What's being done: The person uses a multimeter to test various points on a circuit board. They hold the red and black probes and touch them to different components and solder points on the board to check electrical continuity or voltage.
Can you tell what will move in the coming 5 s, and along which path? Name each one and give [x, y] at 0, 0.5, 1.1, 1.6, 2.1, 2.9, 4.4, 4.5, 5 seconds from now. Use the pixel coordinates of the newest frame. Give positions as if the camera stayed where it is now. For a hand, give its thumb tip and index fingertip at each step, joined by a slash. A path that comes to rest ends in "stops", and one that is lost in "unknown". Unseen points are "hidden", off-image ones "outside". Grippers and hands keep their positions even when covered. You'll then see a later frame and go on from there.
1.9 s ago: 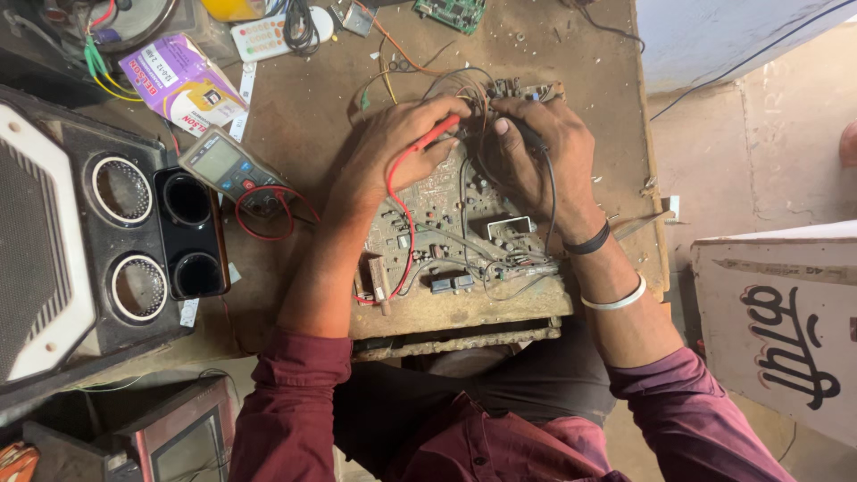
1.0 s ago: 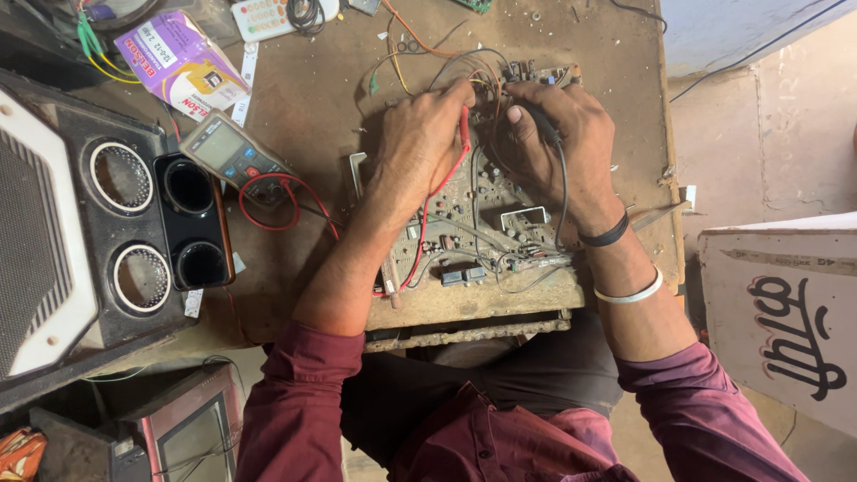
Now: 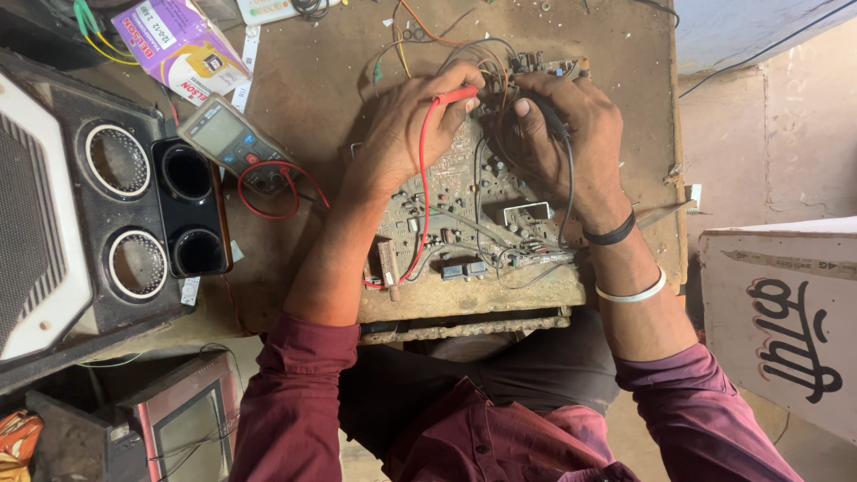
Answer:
red multimeter probe: [457, 95] [458, 91] [452, 86] [450, 93] [451, 94] [451, 94] [424, 96] [416, 92] [403, 97]
black multimeter probe: [548, 114] [547, 114] [563, 113] [530, 139] [525, 142] [552, 129] [555, 137] [547, 138] [514, 136]
left hand: [475, 101]/[475, 81] [472, 101]/[474, 81] [474, 95]/[471, 78] [465, 104]/[462, 95] [464, 110]/[464, 100] [461, 110]/[464, 101] [448, 114]/[448, 101] [443, 105]/[442, 94] [420, 105]/[423, 91]
right hand: [518, 103]/[523, 82] [518, 101]/[523, 80] [536, 96]/[527, 87] [512, 143]/[504, 131] [505, 146]/[492, 133] [526, 127]/[515, 112] [526, 134]/[514, 123] [512, 137]/[507, 127] [495, 142]/[490, 118]

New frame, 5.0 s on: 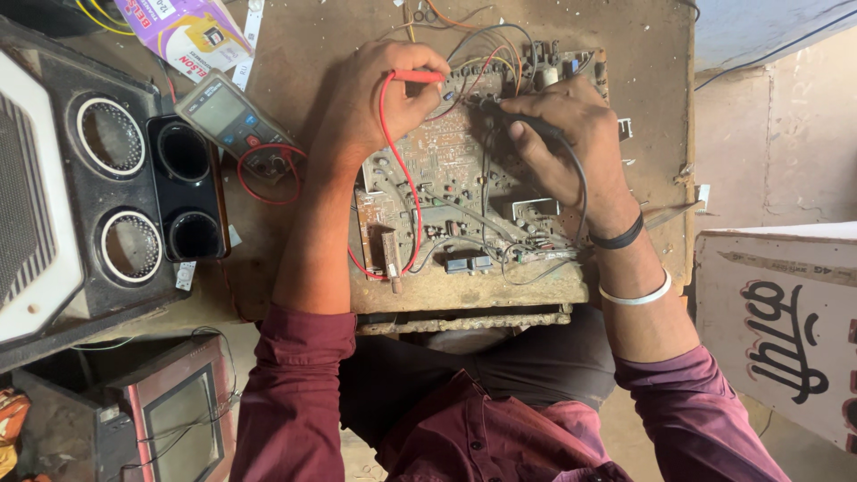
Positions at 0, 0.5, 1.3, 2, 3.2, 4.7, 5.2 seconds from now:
red multimeter probe: [419, 76] [424, 81] [418, 73] [417, 71] [418, 69] [401, 63] [405, 64]
black multimeter probe: [536, 125] [528, 132] [529, 133] [529, 130] [522, 136] stops
left hand: [437, 86]/[441, 71] [443, 90]/[447, 76] [435, 87]/[434, 75] [434, 83]/[435, 71] [436, 80]/[437, 70] [425, 67]/[421, 74] [424, 69]/[423, 74]
right hand: [515, 130]/[511, 104] [508, 133]/[499, 110] [507, 130]/[498, 110] [509, 129]/[500, 108] [497, 133]/[486, 110] stops

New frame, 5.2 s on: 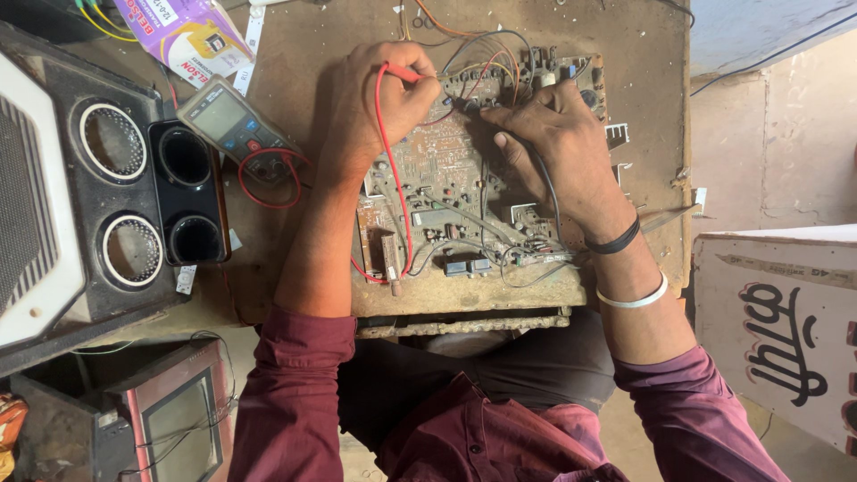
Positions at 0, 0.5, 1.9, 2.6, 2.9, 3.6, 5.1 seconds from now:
black multimeter probe: [522, 142] [524, 142] [509, 179] [511, 177] [510, 177] [508, 169] [517, 166]
right hand: [497, 138]/[487, 116] [499, 136]/[488, 115] [483, 191]/[474, 175] [484, 191]/[476, 175] [480, 191]/[476, 175] [481, 177]/[480, 161] [484, 173]/[483, 157]

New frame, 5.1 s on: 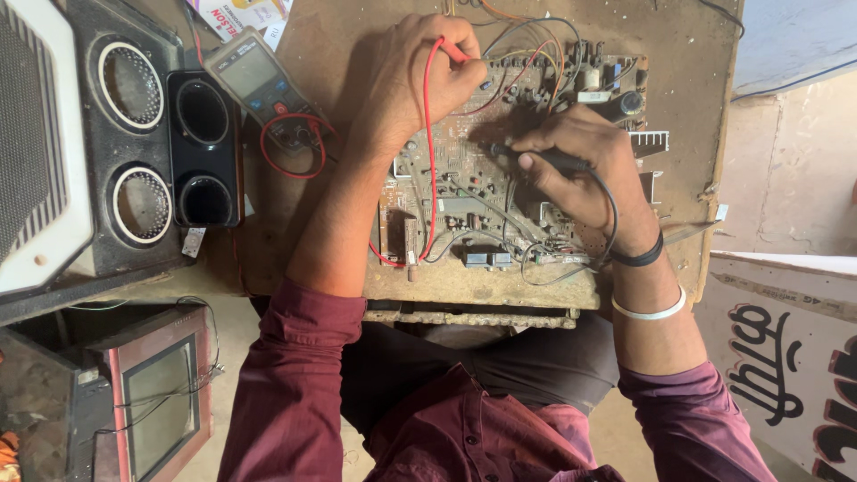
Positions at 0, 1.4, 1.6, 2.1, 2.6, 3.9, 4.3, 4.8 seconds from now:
red multimeter probe: [454, 51] [459, 55] [458, 55] [462, 45] [413, 51] [442, 83] [445, 76] [448, 74]
left hand: [474, 61]/[467, 63] [475, 67]/[466, 62] [474, 62]/[464, 59] [478, 52]/[470, 42] [476, 48]/[482, 45] [462, 128]/[459, 126] [464, 121]/[461, 125] [464, 115]/[461, 126]
right hand: [523, 162]/[523, 145] [527, 157]/[529, 138] [520, 156]/[523, 137] [516, 150]/[524, 136] [520, 158]/[524, 143] [516, 175]/[515, 160] [512, 176]/[506, 156] [511, 174]/[507, 157]

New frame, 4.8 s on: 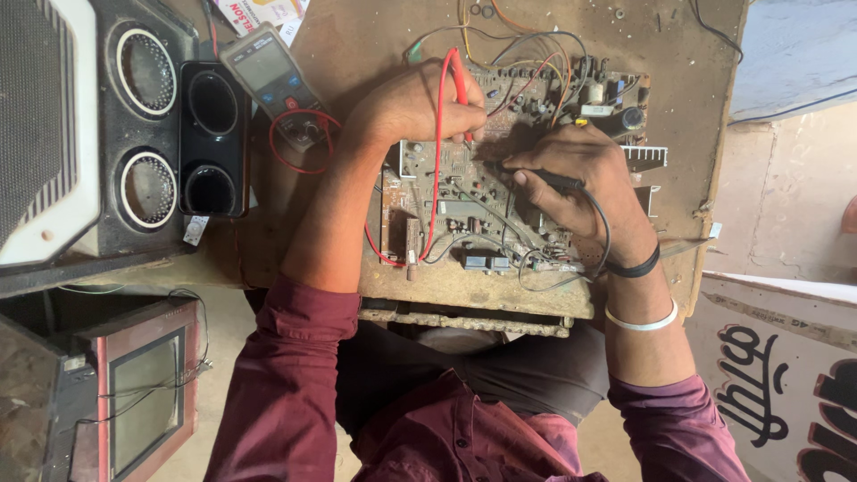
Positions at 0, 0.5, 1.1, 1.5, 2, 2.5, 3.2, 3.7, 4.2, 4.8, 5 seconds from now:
red multimeter probe: [461, 83] [445, 77] [451, 77] [454, 76] [483, 5] [483, 22] [485, 27] [489, 26] [494, 25] stops
black multimeter probe: [553, 179] [537, 196] [532, 193] [537, 195] [666, 82] [638, 57] [639, 61] [635, 62] [641, 63] stops
left hand: [473, 124]/[470, 134] [460, 115]/[457, 123] [458, 120]/[443, 127] [462, 120]/[455, 130] outside outside/[510, 0] outside/[514, 8] outside/[514, 8] outside/[519, 7] stops
right hand: [517, 182]/[514, 165] [508, 196]/[497, 176] [505, 196]/[490, 174] [509, 199]/[492, 176] [679, 142]/[674, 66] [668, 89]/[652, 40] [671, 91]/[651, 44] [672, 90]/[646, 45] [678, 91]/[652, 46] stops

